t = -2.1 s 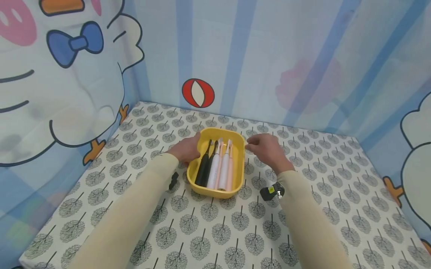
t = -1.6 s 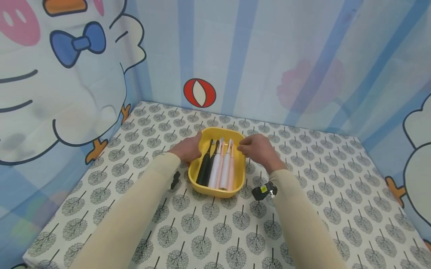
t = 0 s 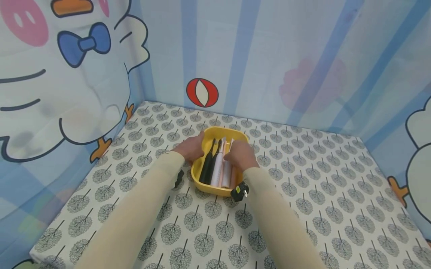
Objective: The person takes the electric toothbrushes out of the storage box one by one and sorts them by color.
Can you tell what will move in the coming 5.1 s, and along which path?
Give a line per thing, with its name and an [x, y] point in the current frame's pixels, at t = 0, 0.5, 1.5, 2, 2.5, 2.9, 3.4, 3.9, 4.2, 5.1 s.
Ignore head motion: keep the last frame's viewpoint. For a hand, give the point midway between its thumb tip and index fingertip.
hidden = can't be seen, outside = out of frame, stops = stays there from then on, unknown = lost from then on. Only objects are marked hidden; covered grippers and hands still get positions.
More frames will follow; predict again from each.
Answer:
white electric toothbrush: [228, 167] [227, 169] [227, 163] [228, 158] [235, 151] [243, 142] [256, 135] [267, 131] [266, 131] [265, 134]
right hand: [226, 156] [226, 158] [227, 155] [227, 150] [234, 140] [242, 133] [255, 126] [265, 124] [265, 125] [262, 131]

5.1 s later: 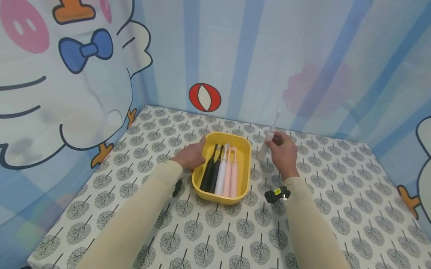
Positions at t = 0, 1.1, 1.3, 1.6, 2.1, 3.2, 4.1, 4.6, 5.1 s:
right hand: [265, 136] [266, 137] [267, 137] [267, 137] [270, 136] [274, 136] [251, 140] [239, 146] [229, 152]

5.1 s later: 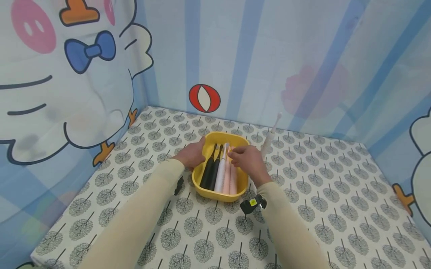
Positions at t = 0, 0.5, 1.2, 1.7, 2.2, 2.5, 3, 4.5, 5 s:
white electric toothbrush: [221, 171] [221, 171] [221, 171] [221, 173] [220, 174] [220, 174] [219, 171] [226, 159] [235, 151]
right hand: [228, 151] [224, 159] [221, 164] [219, 165] [218, 166] [219, 164] [219, 163] [227, 147] [237, 140]

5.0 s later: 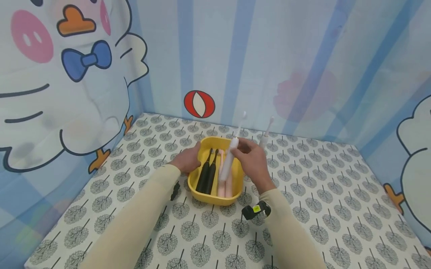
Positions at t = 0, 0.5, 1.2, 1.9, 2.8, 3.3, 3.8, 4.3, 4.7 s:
white electric toothbrush: [230, 155] [244, 145] [258, 140] [262, 143] [260, 148] stops
right hand: [232, 144] [244, 137] [257, 134] [260, 138] [258, 145] [258, 147] stops

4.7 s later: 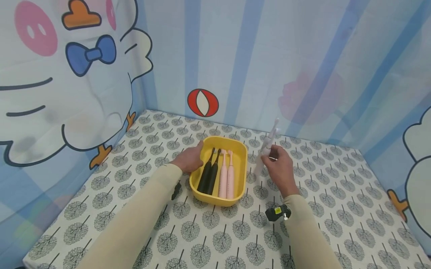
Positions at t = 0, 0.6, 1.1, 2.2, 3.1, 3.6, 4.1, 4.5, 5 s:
right hand: [260, 150] [261, 150] [266, 150] [249, 148] [235, 152] [231, 159] [230, 163] [229, 163] [227, 165]

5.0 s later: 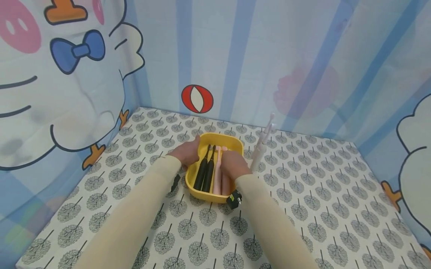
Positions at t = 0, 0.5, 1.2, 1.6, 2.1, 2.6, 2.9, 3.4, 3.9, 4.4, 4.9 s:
pink electric toothbrush: [226, 175] [225, 175] [225, 174] [225, 172] [225, 169] [227, 162] [227, 159] [235, 154] [247, 149] [263, 148] [278, 147]
right hand: [223, 162] [223, 163] [223, 164] [223, 164] [224, 161] [225, 153] [226, 149] [235, 145] [246, 142] [262, 142] [276, 142]

